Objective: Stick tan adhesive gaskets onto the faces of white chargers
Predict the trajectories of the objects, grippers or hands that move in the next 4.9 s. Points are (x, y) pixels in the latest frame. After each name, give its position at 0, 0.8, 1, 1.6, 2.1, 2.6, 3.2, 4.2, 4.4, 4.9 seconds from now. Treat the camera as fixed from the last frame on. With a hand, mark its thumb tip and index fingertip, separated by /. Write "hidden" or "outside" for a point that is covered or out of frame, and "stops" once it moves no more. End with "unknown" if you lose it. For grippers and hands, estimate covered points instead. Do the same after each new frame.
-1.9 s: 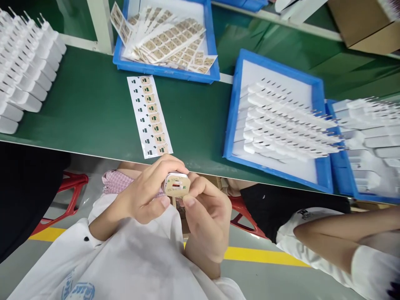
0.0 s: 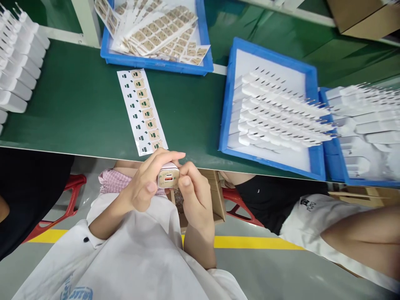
white USB charger: (168, 174) (170, 179) (174, 179) (168, 179) (169, 182) (167, 180) (167, 179) (181, 169) (199, 179) outside
tan adhesive gasket: (168, 178) (172, 182) (176, 180) (171, 183) (172, 184) (171, 182) (171, 181) hidden hidden hidden
left hand: (160, 192)/(187, 158) (178, 209)/(175, 177) (179, 208)/(176, 174) (169, 187)/(169, 170) (168, 185)/(169, 171) (166, 174)/(165, 165) (167, 166)/(165, 161) (179, 165)/(173, 152) (194, 168)/(189, 154) (208, 157)/(204, 150)
right hand: (175, 173)/(181, 189) (179, 161)/(184, 186) (168, 171)/(189, 186) (169, 191)/(181, 194) (166, 195)/(182, 196) (170, 194)/(177, 194) (175, 184)/(172, 193) (190, 181)/(188, 179) (196, 186)/(198, 171) outside/(392, 156)

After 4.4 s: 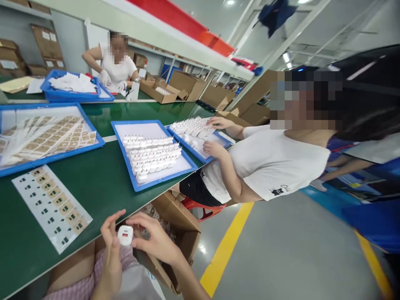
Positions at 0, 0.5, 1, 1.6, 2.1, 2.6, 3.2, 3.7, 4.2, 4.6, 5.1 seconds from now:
white USB charger: (126, 235) (202, 155) (204, 148) hidden hidden hidden hidden hidden hidden hidden hidden
white USB charger: hidden hidden hidden hidden hidden hidden outside outside outside outside (65, 291)
tan adhesive gasket: (79, 224) (79, 224) (79, 224) (79, 224) (79, 224) (75, 236) (74, 244) (90, 226) (86, 232) outside (95, 245)
left hand: (112, 231)/(112, 216) (116, 215)/(121, 206) (90, 222)/(97, 219) (62, 236)/(58, 211) (78, 241)/(80, 220) (78, 239)/(82, 226) (68, 251)/(63, 226) outside outside outside/(32, 299) outside/(61, 276)
right hand: (126, 245)/(125, 226) (197, 154)/(197, 156) (197, 141)/(203, 137) (96, 213)/(84, 216) (82, 232)/(75, 226) (78, 228)/(79, 232) (80, 242)/(83, 245) (90, 235)/(101, 229) (83, 240)/(97, 235) outside (91, 253)/(99, 272)

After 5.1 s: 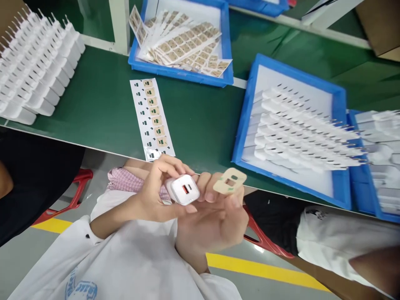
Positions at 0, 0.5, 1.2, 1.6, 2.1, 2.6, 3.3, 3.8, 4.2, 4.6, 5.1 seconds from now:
white USB charger: (183, 189) (179, 186) (171, 183) (171, 183) (172, 182) (174, 179) (178, 181) (173, 177) (178, 177) (173, 178) (177, 178)
tan adhesive gasket: (230, 181) (211, 189) (184, 190) (183, 190) (184, 189) (182, 185) (180, 185) (174, 180) stops
left hand: (195, 212)/(185, 177) (187, 215)/(198, 175) (184, 210)/(194, 177) (186, 211)/(194, 178) (185, 207)/(194, 178) (186, 201)/(192, 177) (172, 192)/(191, 175) (167, 193)/(186, 174) (168, 199)/(188, 170) (167, 195)/(186, 170) (155, 196)/(187, 172)
right hand: (225, 185)/(217, 204) (217, 191)/(216, 207) (189, 200)/(190, 210) (189, 199)/(188, 210) (188, 195)/(190, 207) (187, 191)/(188, 203) (166, 185)/(186, 193) (177, 181)/(181, 187) (166, 170)/(186, 184) (177, 162)/(187, 183) (178, 172)/(181, 186)

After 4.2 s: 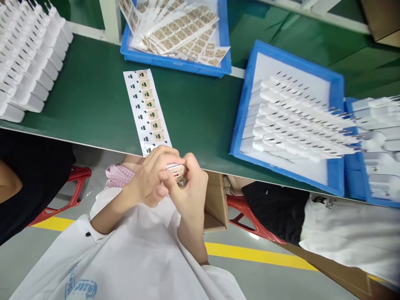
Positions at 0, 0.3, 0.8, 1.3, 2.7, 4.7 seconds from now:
left hand: (165, 194)/(185, 164) (164, 191)/(183, 164) (151, 193)/(185, 166) (149, 175)/(182, 170) (166, 170)/(177, 175) (209, 169)/(216, 171)
right hand: (162, 165)/(184, 178) (174, 156)/(185, 177) (175, 167)/(179, 181) (173, 182)/(182, 188) (179, 187)/(177, 195) outside

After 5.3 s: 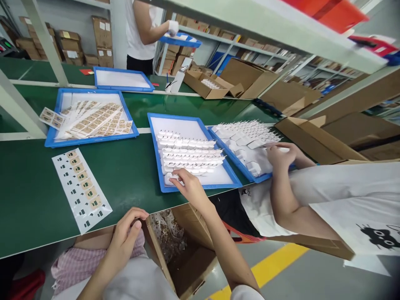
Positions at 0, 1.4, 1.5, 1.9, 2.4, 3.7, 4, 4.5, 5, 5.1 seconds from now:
white USB charger: (170, 178) (86, 265) (86, 265) (87, 271) (87, 267) (110, 243) (157, 236) (272, 155) (260, 145) hidden
left hand: (140, 217)/(147, 219) (113, 245)/(104, 247) (113, 246)/(104, 248) (111, 249)/(102, 254) (113, 246)/(104, 248) (125, 251)/(115, 233) (160, 240)/(154, 226) (136, 217)/(136, 214) (127, 205)/(129, 207) (128, 204)/(130, 208)
right hand: (171, 177)/(170, 175) (95, 268)/(86, 257) (95, 270)/(87, 257) (99, 273)/(89, 261) (93, 283)/(88, 258) (153, 244)/(153, 236) (149, 250)/(153, 223) (264, 151)/(266, 151) (243, 142)/(249, 138) (233, 149)/(235, 146)

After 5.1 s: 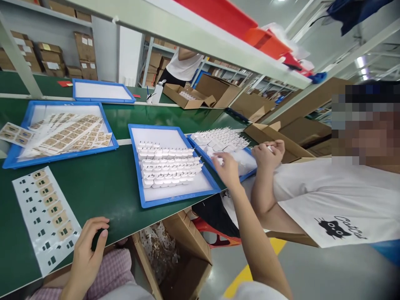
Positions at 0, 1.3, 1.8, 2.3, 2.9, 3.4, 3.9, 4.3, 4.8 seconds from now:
white USB charger: hidden (67, 291) outside outside (83, 285) outside (86, 281) (132, 268) (238, 154)
tan adhesive gasket: hidden (69, 289) outside outside (80, 287) (113, 268) hidden hidden hidden
left hand: (103, 228)/(107, 230) (83, 294)/(75, 278) outside/(70, 296) outside/(62, 295) outside/(94, 262) outside/(100, 291) (100, 292)/(96, 262) (142, 283)/(138, 251) (98, 222)/(94, 210)
right hand: (208, 157)/(210, 154) (99, 295)/(85, 291) outside outside (87, 297)/outside (119, 259)/(120, 270) (148, 252)/(151, 246) (125, 283)/(131, 255) (230, 148)/(234, 145)

